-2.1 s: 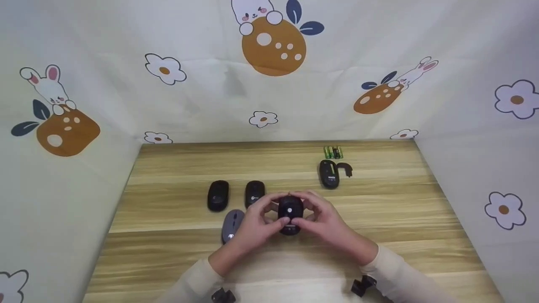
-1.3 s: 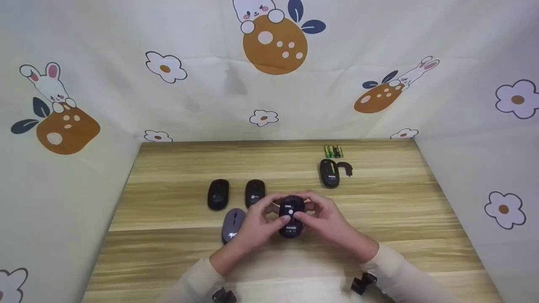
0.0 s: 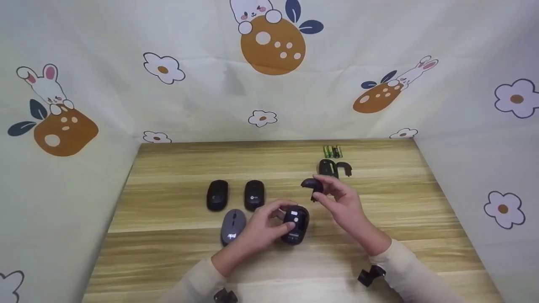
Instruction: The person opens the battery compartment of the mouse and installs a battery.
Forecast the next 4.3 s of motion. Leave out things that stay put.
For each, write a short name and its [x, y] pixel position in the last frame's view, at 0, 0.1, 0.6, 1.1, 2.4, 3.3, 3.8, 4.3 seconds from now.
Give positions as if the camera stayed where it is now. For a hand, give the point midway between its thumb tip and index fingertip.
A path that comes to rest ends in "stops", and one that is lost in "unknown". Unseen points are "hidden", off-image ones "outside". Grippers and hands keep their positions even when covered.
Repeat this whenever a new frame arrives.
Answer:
black curved battery cover: [313, 185] [317, 183] [335, 181] [352, 170] [364, 164] [361, 166] stops
right hand: [311, 189] [315, 187] [332, 183] [349, 173] [360, 166] [358, 168] [357, 167] [351, 158]

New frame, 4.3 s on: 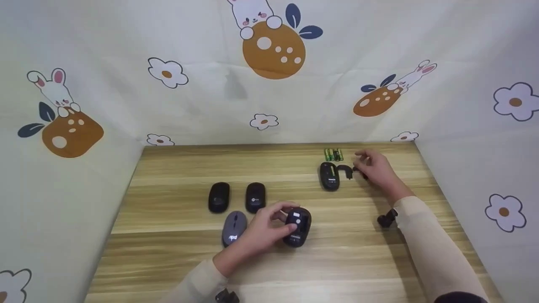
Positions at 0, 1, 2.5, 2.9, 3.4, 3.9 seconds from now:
green battery: [341, 155] [341, 155] [347, 149] [343, 154] [327, 170] [314, 190]
right hand: [351, 161] [336, 156] [343, 152] [339, 156] [327, 170] [313, 189]

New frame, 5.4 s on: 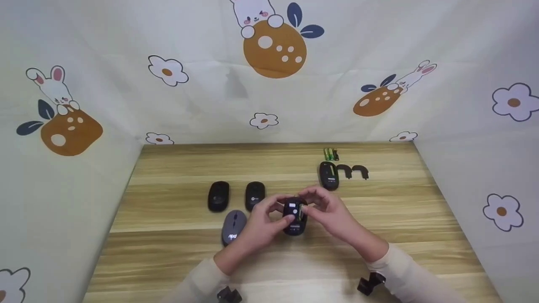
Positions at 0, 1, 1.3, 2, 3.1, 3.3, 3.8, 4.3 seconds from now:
black wireless mouse: [294, 216] [297, 216] [296, 215] [299, 207] [307, 182] [307, 179] stops
green battery: [302, 211] [303, 214] [303, 211] [303, 200] [310, 176] [312, 173] stops
left hand: [291, 209] [293, 209] [292, 206] [294, 204] [301, 185] [302, 182] [305, 179] [307, 179]
right hand: [297, 205] [298, 206] [296, 204] [298, 210] [306, 185] [307, 182] stops

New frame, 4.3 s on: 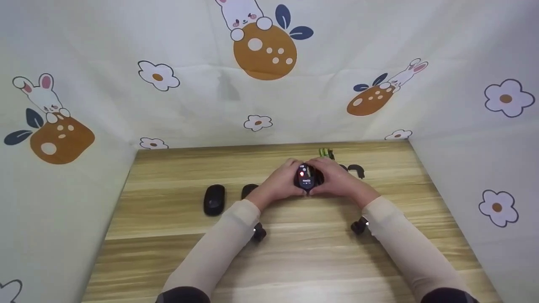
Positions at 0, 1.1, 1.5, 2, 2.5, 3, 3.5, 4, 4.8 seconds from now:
black wireless mouse with white logo: [248, 190] [248, 190] [248, 190] [248, 190] [248, 190] [248, 190] [248, 190] [246, 201] [258, 201]
left hand: [303, 180] [301, 181] [299, 180] [284, 179] [258, 190] [247, 198] [245, 198] [247, 201] [257, 202]
right hand: [304, 180] [305, 182] [307, 180] [302, 186] [285, 196] [267, 202] [255, 200] [250, 203] [261, 202]

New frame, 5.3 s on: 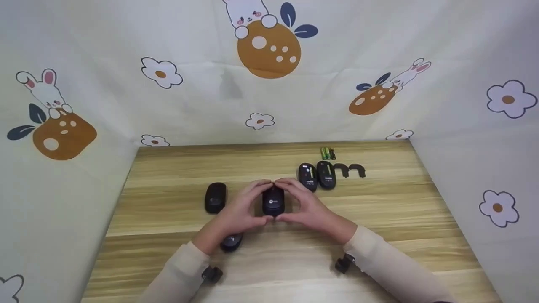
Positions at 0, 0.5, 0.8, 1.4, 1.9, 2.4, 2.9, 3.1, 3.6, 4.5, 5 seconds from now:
black wireless mouse with white logo: [273, 200] [280, 204] [280, 203] [283, 201] [287, 201] [292, 201] [292, 205] [291, 207] stops
left hand: [269, 203] [276, 207] [278, 206] [278, 206] [280, 205] [282, 205] [283, 203] [283, 202] [283, 202] [283, 204] [285, 207]
right hand: [272, 203] [279, 207] [282, 208] [284, 207] [288, 205] [288, 205] [288, 203] [287, 203] [287, 202] [287, 201] [291, 196]

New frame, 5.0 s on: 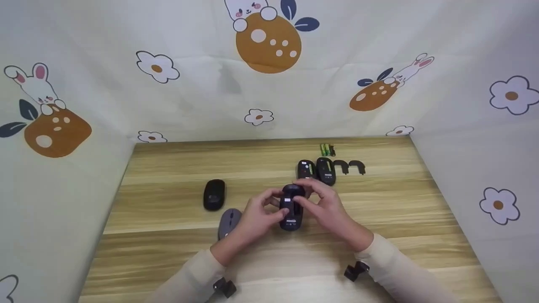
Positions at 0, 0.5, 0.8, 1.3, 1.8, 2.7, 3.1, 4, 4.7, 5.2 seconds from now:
black curved battery cover: [295, 190] [314, 178] [334, 171] [358, 162] [371, 162] [375, 163] [375, 163] [373, 164] hidden hidden
right hand: [291, 193] [312, 180] [332, 174] [355, 166] [368, 165] [370, 166] [372, 165] [370, 161] [338, 151] [329, 150]

